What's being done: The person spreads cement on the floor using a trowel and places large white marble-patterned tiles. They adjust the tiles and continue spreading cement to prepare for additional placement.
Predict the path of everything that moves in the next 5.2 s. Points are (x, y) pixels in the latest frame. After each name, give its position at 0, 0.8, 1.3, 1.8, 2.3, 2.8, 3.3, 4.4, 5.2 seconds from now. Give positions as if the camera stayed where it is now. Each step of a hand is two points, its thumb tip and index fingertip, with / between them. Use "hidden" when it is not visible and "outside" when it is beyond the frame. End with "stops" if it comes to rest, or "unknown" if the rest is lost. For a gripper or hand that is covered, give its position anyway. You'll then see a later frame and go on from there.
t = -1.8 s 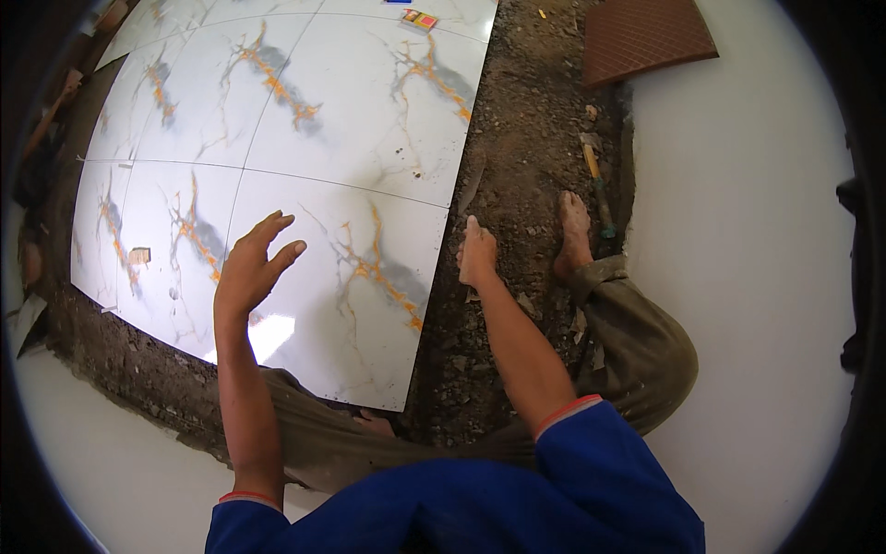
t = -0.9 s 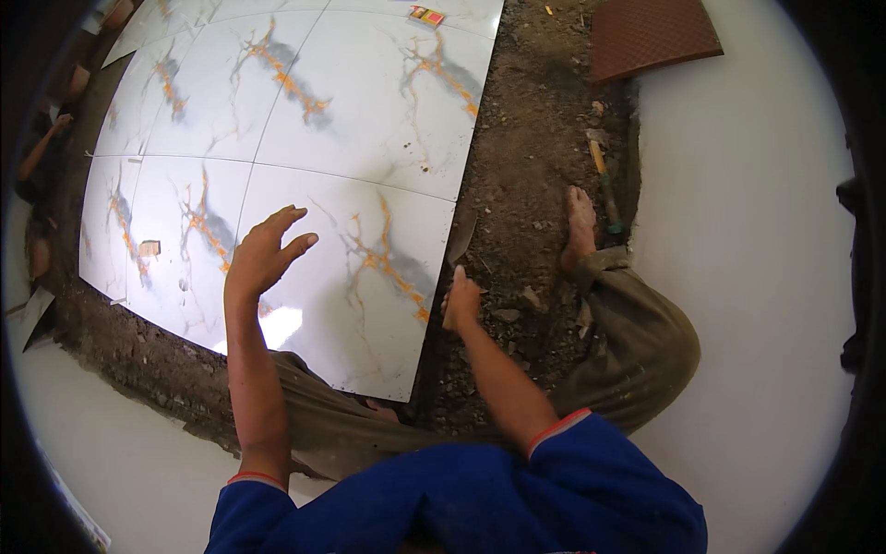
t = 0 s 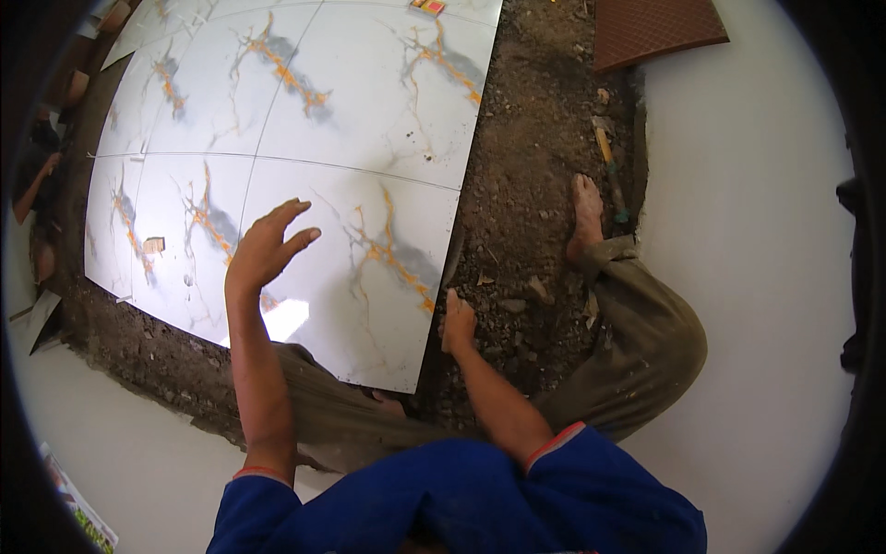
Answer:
metal trowel with wooden handle: (453, 270) (499, 250) (499, 242) (507, 319) (510, 330) (519, 249) hidden (213, 140) (331, 28)
left hand: (316, 233)/(304, 206) (321, 225)/(313, 201) (289, 195)/(286, 191) (362, 225)/(344, 208) (391, 271)/(366, 244) (364, 257)/(371, 257) (368, 271)/(371, 253) (345, 293)/(337, 291) (680, 339)/(646, 274)
right hand: (457, 282)/(451, 304) (485, 290)/(504, 286) (477, 268)/(485, 274) (482, 309)/(472, 317) (500, 334)/(488, 339) (492, 240)/(489, 246) (836, 192)/(802, 150) (290, 189)/(284, 150) (338, 81)/(351, 58)

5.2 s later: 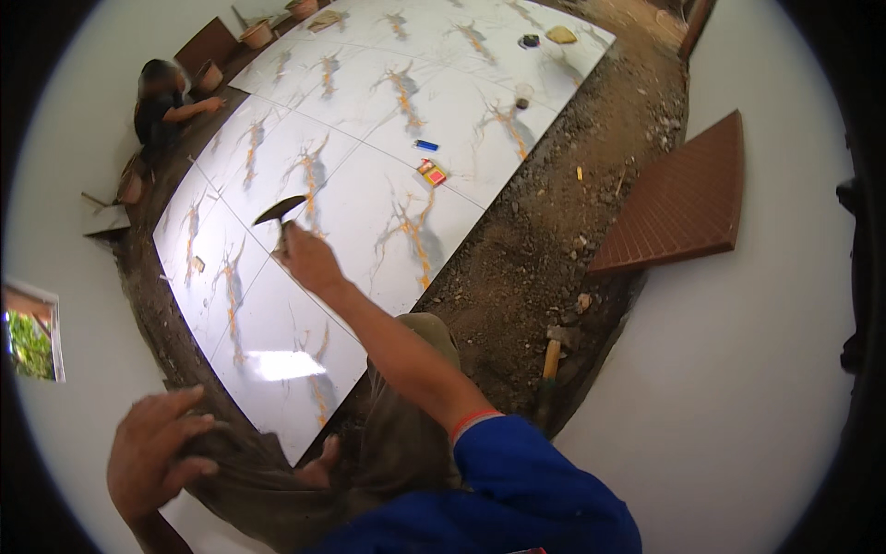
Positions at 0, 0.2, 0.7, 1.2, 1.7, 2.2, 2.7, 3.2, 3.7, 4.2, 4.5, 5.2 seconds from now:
metal trowel with wooden handle: (281, 213) (312, 199) (533, 175) (539, 224) (564, 153) (573, 117) (565, 137) (563, 143) (510, 209) (537, 206) (550, 188) (564, 158)
left hand: (214, 473)/(196, 428) (249, 466)/(234, 441) (613, 437)/(609, 416) (654, 387)/(643, 372) (674, 218)/(665, 214) (648, 155)/(641, 152) (658, 168)/(650, 166) (664, 176)/(661, 176) (659, 188)/(661, 187) (656, 193)/(658, 193) (649, 194)/(653, 190) (669, 175)/(663, 175)
right hand: (274, 256)/(288, 241) (317, 236)/(331, 219) (515, 180)/(505, 191) (518, 247)/(529, 253) (555, 165)/(565, 166) (568, 125)/(576, 125) (557, 148)/(567, 147) (555, 166)/(565, 166) (514, 227)/(530, 219) (533, 232)/(548, 228) (556, 224)/(556, 200) (579, 180)/(576, 169)

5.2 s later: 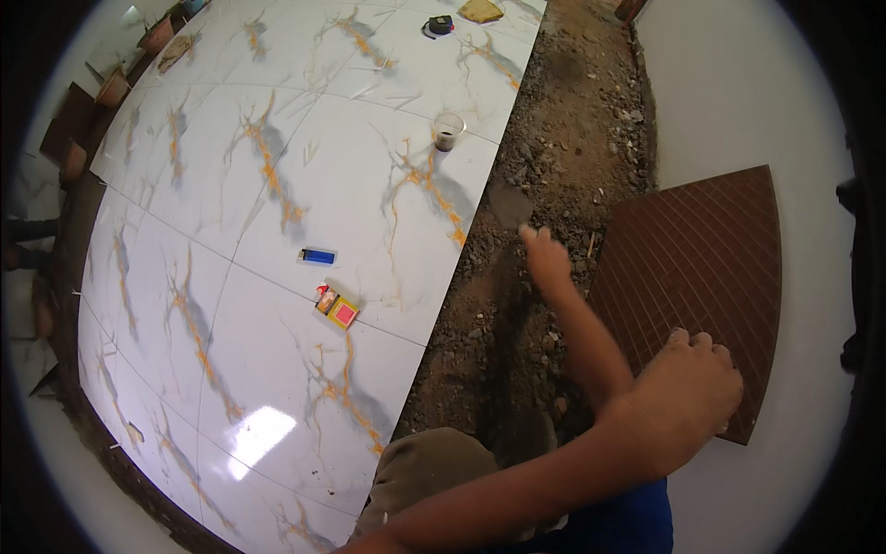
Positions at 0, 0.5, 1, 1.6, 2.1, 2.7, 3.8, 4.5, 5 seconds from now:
metal trowel with wooden handle: (512, 211) (579, 200) (562, 241) (534, 301) (545, 409) (474, 340) (433, 390) hidden hidden
left hand: (716, 421)/(706, 401) (710, 392)/(692, 370) (641, 297)/(615, 255) (681, 507)/(672, 488) outside outside outside outside outside/(710, 548)
right hand: (537, 241)/(530, 224) (569, 224)/(578, 219) (553, 301)/(560, 285) (507, 331)/(515, 321) (516, 436)/(523, 420) (454, 370)/(467, 350) (417, 425)/(428, 408) (540, 423)/(542, 412) (545, 508)/(512, 471)

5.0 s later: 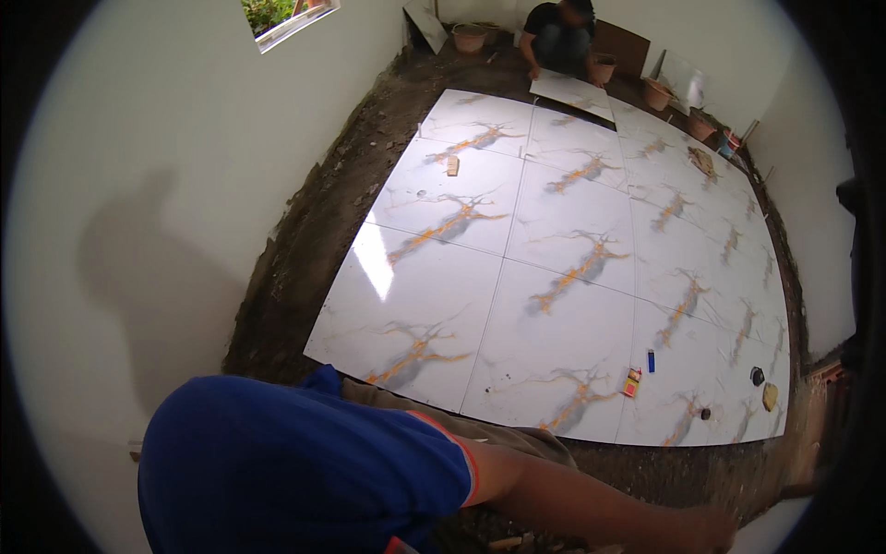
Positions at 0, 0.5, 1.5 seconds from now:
left hand: outside (729, 521)/(711, 529) (720, 498)/(704, 505)
right hand: (644, 522)/(641, 502) outside/(673, 550) (543, 524)/(543, 528)

